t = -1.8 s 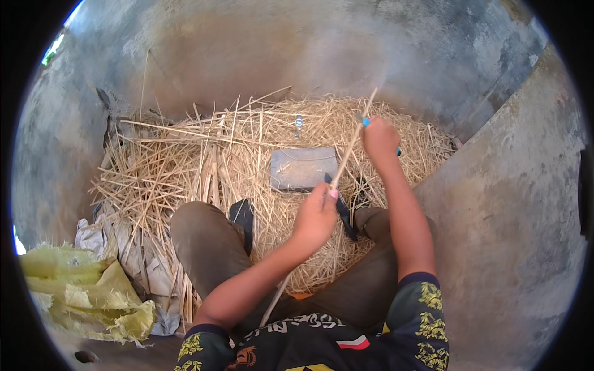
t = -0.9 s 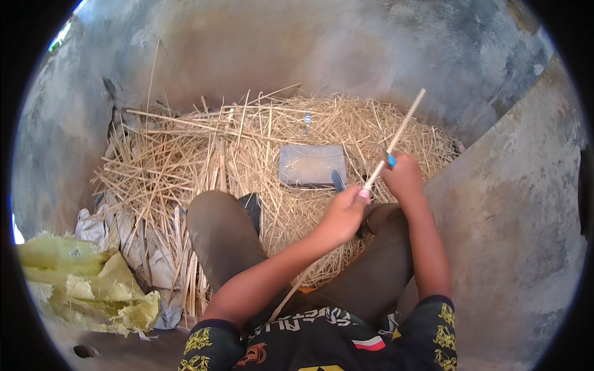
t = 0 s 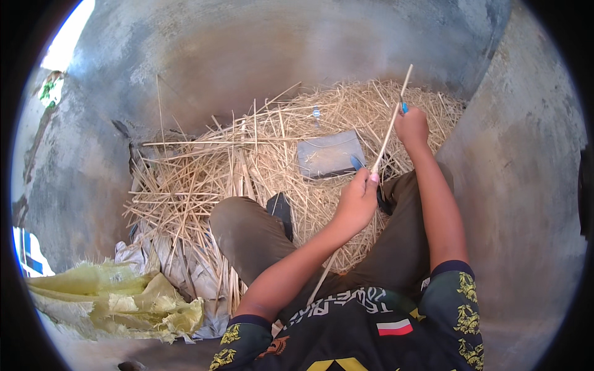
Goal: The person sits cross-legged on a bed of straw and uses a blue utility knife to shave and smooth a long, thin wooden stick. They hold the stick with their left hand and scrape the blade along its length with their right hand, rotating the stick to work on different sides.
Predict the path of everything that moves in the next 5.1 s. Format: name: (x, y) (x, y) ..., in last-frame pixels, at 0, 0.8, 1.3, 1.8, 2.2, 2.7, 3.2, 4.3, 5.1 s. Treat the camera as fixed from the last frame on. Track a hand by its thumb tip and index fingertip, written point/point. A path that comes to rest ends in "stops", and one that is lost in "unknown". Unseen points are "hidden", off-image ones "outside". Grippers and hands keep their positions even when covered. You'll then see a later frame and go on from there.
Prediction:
long thin wooden stick: (372, 178) (400, 210) (372, 191) (380, 204) (381, 202) (368, 175) (362, 174) (350, 162) (341, 150)
blue utility knife: (407, 112) (449, 123) (412, 140) (438, 127) (437, 132) (438, 134) (385, 155) (373, 149) (378, 103)
left hand: (375, 177)/(374, 184) (397, 217)/(388, 224) (377, 191)/(370, 194) (386, 206)/(378, 205) (385, 205)/(376, 206) (372, 177)/(375, 186) (367, 175)/(364, 184) (355, 158)/(353, 162) (348, 146)/(350, 154)
right hand: (395, 109)/(400, 118) (445, 123)/(446, 130) (404, 134)/(409, 142) (436, 131)/(438, 133) (437, 137)/(438, 139) (432, 127)/(432, 135) (376, 140)/(382, 153) (364, 146)/(370, 148) (375, 101)/(379, 106)

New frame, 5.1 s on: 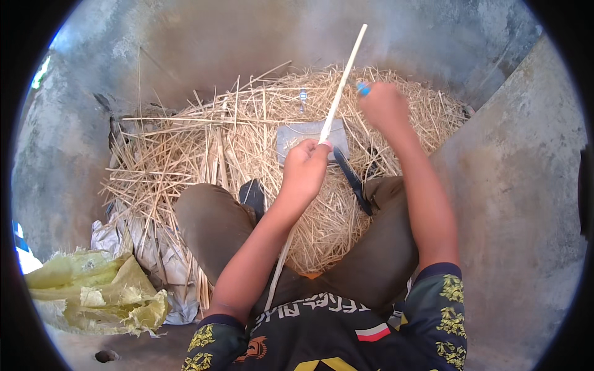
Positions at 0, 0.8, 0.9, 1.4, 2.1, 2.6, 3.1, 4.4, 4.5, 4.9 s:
long thin wooden stick: (320, 147) (317, 139) (316, 138) (334, 149) (308, 133) (311, 126) (297, 135) (340, 151) (332, 147) (319, 145)
blue utility knife: (372, 96) (359, 93) (359, 89) (390, 87) (359, 111) (368, 97) (373, 105) (384, 90) (370, 103) (352, 113)
left hand: (328, 143)/(331, 151) (321, 134)/(321, 137) (322, 138)/(322, 141) (339, 153)/(343, 159) (329, 123)/(328, 126) (327, 124)/(328, 137) (326, 131)/(322, 117) (342, 151)/(349, 164) (336, 145)/(344, 159) (323, 144)/(328, 159)
right hand: (368, 92)/(373, 98) (348, 84)/(351, 87) (357, 79)/(360, 83) (384, 80)/(389, 93) (347, 89)/(357, 105) (364, 79)/(371, 87) (362, 89)/(372, 99) (379, 74)/(383, 92) (360, 84)/(367, 101) (345, 90)/(353, 105)

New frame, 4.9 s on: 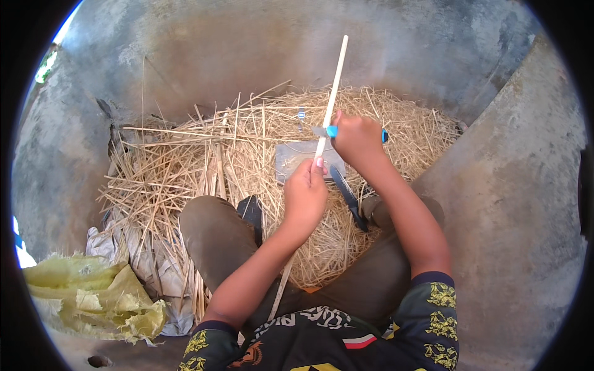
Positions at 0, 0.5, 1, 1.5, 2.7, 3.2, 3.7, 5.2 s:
long thin wooden stick: (316, 163) (332, 176) (339, 184) (347, 181) (300, 188) (220, 154) (167, 116) (241, 106)
blue utility knife: (348, 133) (374, 128) (391, 95) (400, 106) (417, 118) (379, 140) (340, 244) (316, 173)
left hand: (321, 162)/(325, 176) (341, 174)/(342, 184) (347, 186)/(346, 202) (351, 186)/(354, 198) (337, 323)/(331, 286) (90, 220)/(110, 195) (121, 117)/(173, 117) (211, 90)/(244, 110)
right hand: (341, 111)/(349, 125) (366, 110)/(372, 126) (390, 95)/(391, 104) (396, 100)/(399, 109) (419, 86)/(415, 95) (369, 105)/(364, 122) (325, 230)/(323, 232) (317, 183)/(322, 184)

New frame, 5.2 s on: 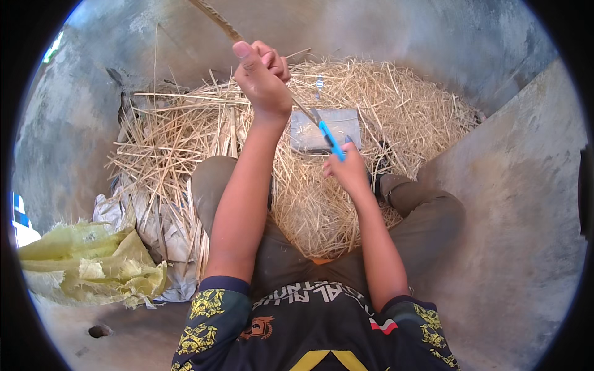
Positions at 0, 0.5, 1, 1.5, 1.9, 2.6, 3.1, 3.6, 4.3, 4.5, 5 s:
long thin wooden stick: (260, 65) (253, 69) (257, 73) (259, 75) (252, 78) (232, 72) (253, 65) (243, 74) (259, 73) (263, 68) (254, 74)
blue utility knife: (331, 141) (315, 141) (302, 133) (311, 143) (309, 145) (306, 145) (317, 142) (312, 139) (327, 153) (329, 151) (318, 136)
left hand: (229, 47)/(263, 69) (214, 54)/(250, 72) (209, 55)/(249, 70) (213, 58)/(253, 74) (206, 64)/(245, 79) (198, 68)/(235, 80) (208, 50)/(253, 76) (189, 64)/(244, 82) (201, 54)/(254, 82) (204, 53)/(257, 80) (192, 61)/(251, 83)
right hand: (331, 152)/(336, 153) (316, 146)/(312, 156) (306, 141)/(304, 155) (312, 150)/(306, 164) (310, 151)/(307, 163) (312, 158)/(311, 166) (317, 147)/(309, 163) (314, 147)/(309, 163) (325, 153)/(318, 173) (325, 153)/(318, 171) (319, 146)/(315, 168)

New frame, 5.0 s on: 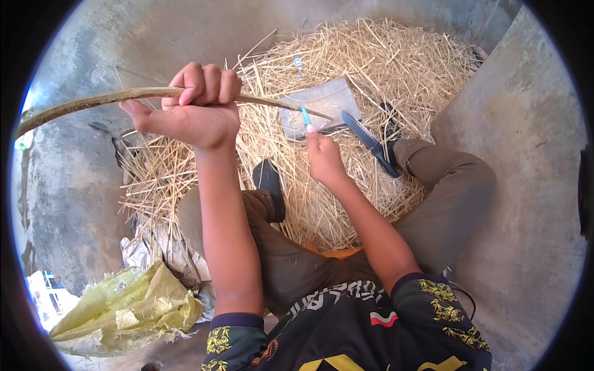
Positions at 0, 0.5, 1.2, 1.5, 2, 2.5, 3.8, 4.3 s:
long thin wooden stick: (186, 93) (183, 95) (181, 92) (178, 93) (180, 94) (182, 75) (180, 70) (190, 68)
blue utility knife: (307, 121) (317, 127) (318, 129) (309, 123) (305, 134) (300, 124) (300, 115) (325, 123)
left hand: (115, 116)/(188, 103) (113, 120)/(183, 106) (114, 119)/(183, 106) (116, 115)/(185, 106) (110, 125)/(183, 104) (112, 98)/(183, 82) (116, 80)/(175, 76) (123, 68)/(187, 73)
right hand: (311, 131)/(315, 155) (316, 134)/(315, 154) (313, 135)/(311, 151) (316, 135)/(315, 149) (305, 142)/(303, 152) (300, 128)/(301, 148) (303, 120)/(305, 141) (333, 108)/(319, 128)

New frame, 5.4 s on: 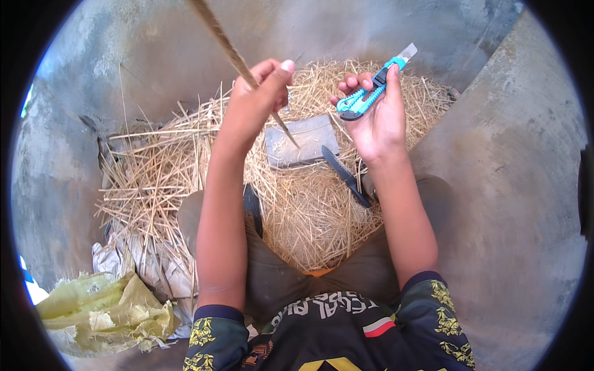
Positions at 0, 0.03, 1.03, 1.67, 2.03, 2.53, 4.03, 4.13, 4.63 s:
long thin wooden stick: (251, 81) (255, 78) (334, 77) (321, 73) (293, 58) (235, 54) (226, 91) (224, 87) (223, 86)
blue utility knife: (375, 85) (378, 82) (372, 81) (367, 76) (315, 76) (258, 55) (246, 87) stops
small black knife end cap: (348, 116) (350, 113) (352, 102) (354, 104) (331, 125) (303, 157) hidden hidden (309, 165)
left hand: (299, 65)/(288, 86) (306, 68)/(298, 84) (351, 92)/(348, 91) (346, 81)/(334, 78) (318, 57)/(319, 69) (261, 44)/(270, 52) (231, 47)/(248, 64) stops
right hand: (402, 71)/(372, 89) (405, 69)/(374, 86) (388, 68)/(365, 79) (371, 61)/(356, 73) (330, 57)/(307, 93) (329, 90)/(314, 99) (299, 213)/(301, 213) (299, 209)/(300, 208) (310, 172)/(309, 164)

